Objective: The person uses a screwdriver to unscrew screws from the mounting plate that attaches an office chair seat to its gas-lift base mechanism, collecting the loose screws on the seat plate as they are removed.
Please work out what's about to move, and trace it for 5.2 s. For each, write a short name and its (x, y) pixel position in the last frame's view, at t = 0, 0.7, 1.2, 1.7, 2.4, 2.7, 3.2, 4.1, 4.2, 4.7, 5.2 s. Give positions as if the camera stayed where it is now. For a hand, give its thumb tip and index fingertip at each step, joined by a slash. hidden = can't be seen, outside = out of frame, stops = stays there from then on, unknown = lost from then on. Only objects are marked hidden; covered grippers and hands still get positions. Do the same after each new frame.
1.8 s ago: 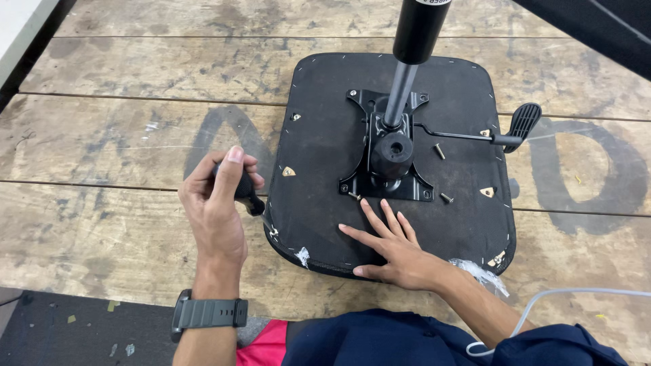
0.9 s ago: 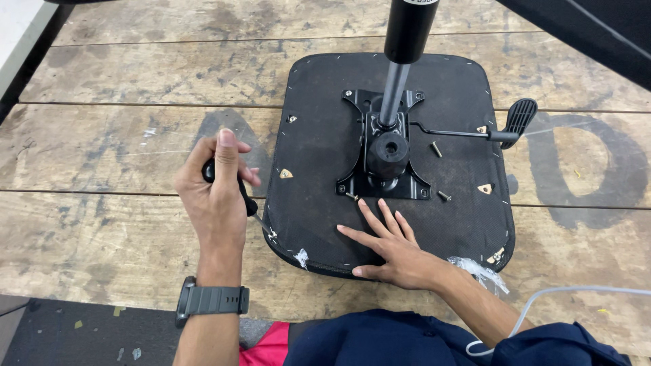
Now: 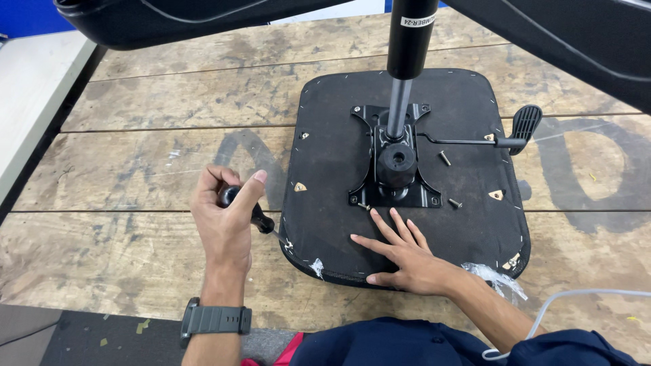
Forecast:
left hand: (260, 175)/(240, 184) (254, 177)/(260, 188) (244, 193)/(236, 195) (253, 177)/(254, 183) (205, 180)/(229, 183) (259, 182)/(235, 190) (260, 171)/(258, 188) (248, 179)/(244, 185) (249, 178)/(246, 187) (257, 188)/(243, 198) (234, 165)/(251, 171)

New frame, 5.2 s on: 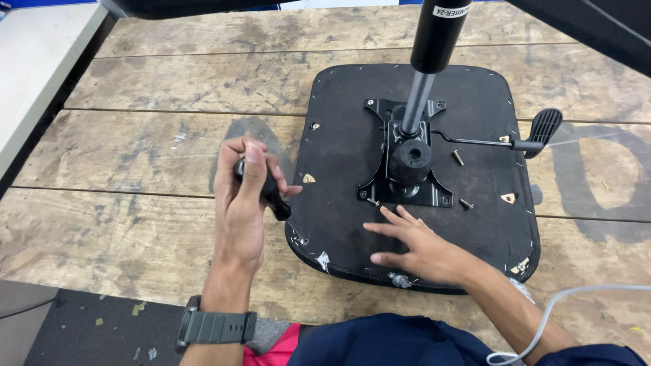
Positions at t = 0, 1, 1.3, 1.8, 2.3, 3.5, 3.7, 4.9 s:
black-handled screwdriver: (275, 199) (337, 204) (328, 201) (332, 214) (351, 244) (352, 188) (346, 194) (339, 188)
silver screw: (302, 241) (368, 250) (374, 248) (391, 240) stops
left hand: (254, 152)/(269, 159) (303, 160)/(320, 159) (288, 159)/(304, 156) (285, 173)/(302, 166) (321, 202)/(323, 190) (357, 129)/(362, 130) (339, 135)/(353, 144) (342, 138)/(337, 131)
right hand: (373, 263)/(368, 227) (367, 253)/(364, 246) (374, 251)/(371, 238) (395, 252)/(386, 216) (410, 251)/(400, 219) (407, 233)/(398, 229) (416, 230)/(407, 227) (414, 248)/(414, 243)

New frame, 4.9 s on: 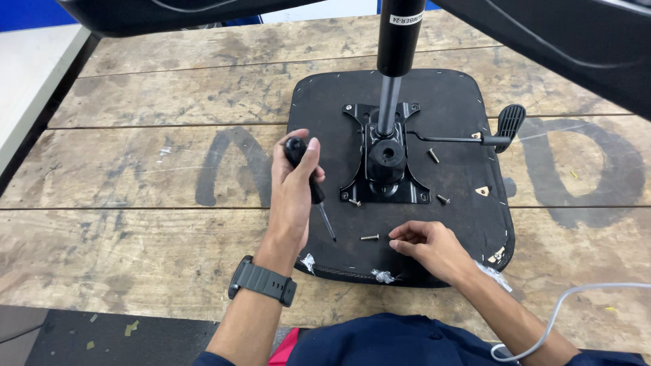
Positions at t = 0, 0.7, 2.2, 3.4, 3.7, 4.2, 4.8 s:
black-handled screwdriver: (314, 189) (265, 157) (252, 163) (253, 161) (254, 156) (261, 156) (260, 151)
left hand: (314, 141)/(311, 135) (265, 133)/(246, 128) (248, 138)/(232, 135) (249, 136)/(234, 131) (246, 127)/(230, 120) (271, 117)/(251, 136) (229, 107)/(254, 114)

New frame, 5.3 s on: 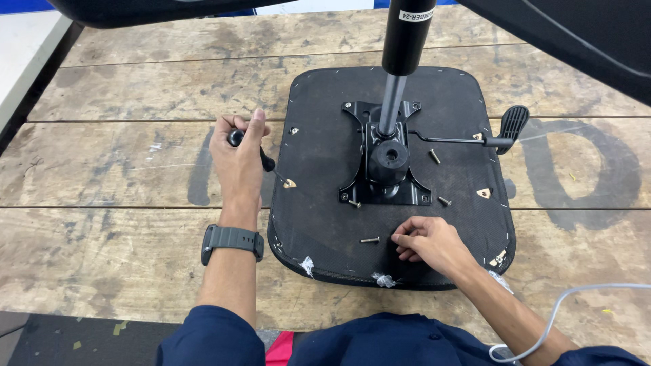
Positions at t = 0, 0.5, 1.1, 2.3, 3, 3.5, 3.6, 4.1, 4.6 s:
left hand: (261, 106)/(250, 124) (228, 113)/(253, 120) (255, 117)/(246, 139) (251, 120)/(239, 134) (249, 122)/(239, 131) (247, 115)/(247, 126) (233, 113)/(247, 119) (259, 109)/(241, 127) (252, 108)/(261, 124)

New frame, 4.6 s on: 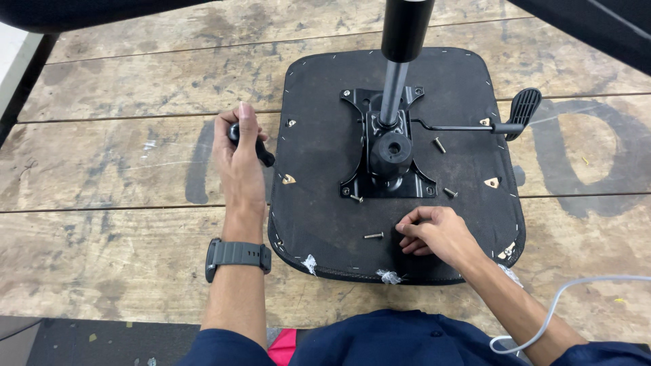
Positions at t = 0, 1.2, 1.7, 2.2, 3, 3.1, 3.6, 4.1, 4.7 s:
left hand: (245, 107)/(256, 122) (261, 122)/(254, 125) (265, 125)/(256, 137) (260, 120)/(254, 124) (262, 111)/(259, 123) (263, 110)/(261, 122) (252, 110)/(256, 123) (266, 106)/(258, 119) (265, 117)/(265, 142)

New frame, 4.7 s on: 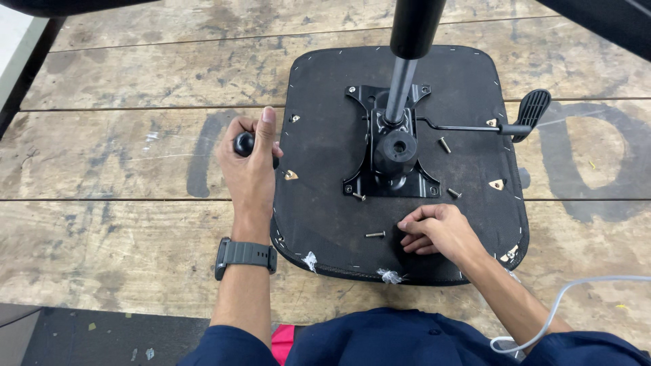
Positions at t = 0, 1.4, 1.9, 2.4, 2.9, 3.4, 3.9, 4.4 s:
left hand: (271, 111)/(270, 137) (277, 114)/(276, 133) (262, 108)/(271, 126) (279, 97)/(255, 115) (273, 99)/(271, 129) (252, 109)/(251, 142) (270, 126)/(261, 152) (267, 132)/(257, 154)

